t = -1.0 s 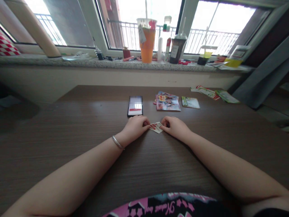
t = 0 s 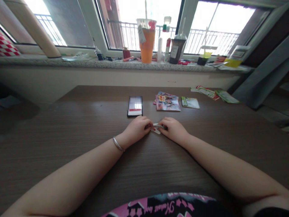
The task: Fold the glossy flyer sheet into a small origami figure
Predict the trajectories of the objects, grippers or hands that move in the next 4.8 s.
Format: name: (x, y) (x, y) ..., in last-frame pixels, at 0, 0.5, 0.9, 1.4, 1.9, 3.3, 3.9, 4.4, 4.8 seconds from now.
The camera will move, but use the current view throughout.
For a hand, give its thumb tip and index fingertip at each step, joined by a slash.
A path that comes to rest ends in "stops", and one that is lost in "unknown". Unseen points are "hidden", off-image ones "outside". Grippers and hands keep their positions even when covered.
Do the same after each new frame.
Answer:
left hand: (150, 128)/(151, 127) (148, 126)/(147, 127) (145, 126)/(144, 127) (155, 130)/(153, 130) (152, 128)/(150, 130) (150, 126)/(154, 129) (152, 129)/(154, 130) (151, 131)/(152, 133) (150, 133)/(153, 134)
right hand: (159, 128)/(159, 128) (162, 128)/(163, 129) (165, 128)/(166, 130) (163, 127)/(164, 129) (161, 129)/(162, 130) (165, 129)/(161, 127) (161, 129)/(160, 129) (163, 130)/(163, 131) (165, 130)/(163, 132)

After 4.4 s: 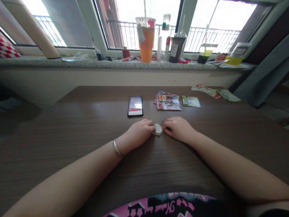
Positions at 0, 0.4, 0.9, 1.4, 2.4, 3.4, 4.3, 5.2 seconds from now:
folded glossy flyer paper: (158, 129) (159, 129) (160, 131) (159, 129) (158, 128) (159, 124) (157, 126) (152, 132)
left hand: (151, 131)/(153, 133) (151, 133)/(153, 134) (151, 133)/(155, 134) (153, 131)/(159, 130) (152, 129)/(155, 126) (157, 134)/(158, 123) (159, 124)/(158, 126) (155, 120)/(155, 126)
right hand: (164, 130)/(164, 131) (166, 130)/(164, 132) (167, 128)/(165, 129) (162, 129)/(159, 129) (159, 134)/(154, 121) (162, 123)/(162, 123) (161, 125)/(158, 125) (155, 133)/(160, 133)

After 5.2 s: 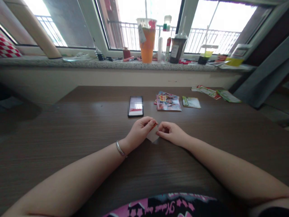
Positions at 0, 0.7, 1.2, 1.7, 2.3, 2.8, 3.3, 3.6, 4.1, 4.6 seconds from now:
folded glossy flyer paper: (153, 133) (158, 125) (157, 125) (157, 127) (157, 128) (158, 129) (158, 128) (158, 129) stops
left hand: (156, 121)/(156, 127) (157, 126)/(158, 130) (156, 124)/(159, 125) (154, 127)/(154, 121) (153, 130)/(155, 124) (154, 131)/(155, 127) (155, 129)/(158, 130) (156, 130)/(158, 131) (155, 132)/(158, 131) (150, 131)/(152, 133)
right hand: (156, 134)/(160, 134) (159, 125)/(161, 126) (158, 126)/(163, 128) (160, 129)/(159, 125) (161, 130)/(160, 125) (162, 131)/(160, 128) (163, 130)/(159, 131) (164, 130)/(159, 132) (164, 130)/(160, 131) (167, 130)/(164, 132)

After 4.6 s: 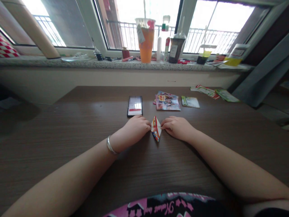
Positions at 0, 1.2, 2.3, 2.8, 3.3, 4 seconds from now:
left hand: (148, 129)/(150, 131) (152, 128)/(152, 122) (152, 123)/(154, 124) (150, 128)/(154, 129) (152, 133)/(157, 133) (152, 129)/(151, 122)
right hand: (165, 128)/(162, 130) (159, 128)/(156, 124) (163, 124)/(159, 124) (162, 130)/(160, 129) (161, 125)/(161, 126) (158, 127)/(161, 127)

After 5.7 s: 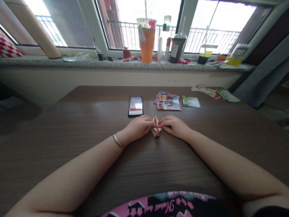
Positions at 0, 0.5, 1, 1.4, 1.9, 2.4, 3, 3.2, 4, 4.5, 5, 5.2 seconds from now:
left hand: (153, 127)/(158, 127) (153, 128)/(158, 129) (149, 128)/(152, 130) (153, 130)/(152, 132) (157, 131)/(159, 132) (155, 129)/(156, 128) stops
right hand: (161, 127)/(157, 128) (162, 128)/(157, 130) (163, 129)/(159, 130) (161, 129)/(161, 127) (161, 124)/(161, 122) (159, 133)/(158, 129) (159, 130)/(160, 129) (159, 129)/(160, 129) (158, 128)/(159, 130) (160, 127)/(164, 129) stops

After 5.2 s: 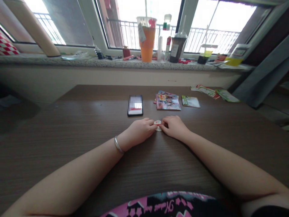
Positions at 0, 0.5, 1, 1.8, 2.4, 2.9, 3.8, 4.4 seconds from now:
left hand: (155, 130)/(156, 128) (155, 131)/(157, 129) (154, 131)/(157, 130) (151, 131)/(150, 132) (155, 133)/(155, 131) (155, 131)/(156, 130) (154, 127)/(154, 125) (155, 128)/(153, 128)
right hand: (160, 125)/(163, 128) (161, 125)/(164, 128) (160, 126)/(164, 127) (163, 127)/(162, 125) (163, 128)/(159, 124) (162, 128)/(158, 124) (162, 129)/(157, 128) (158, 130)/(158, 127)

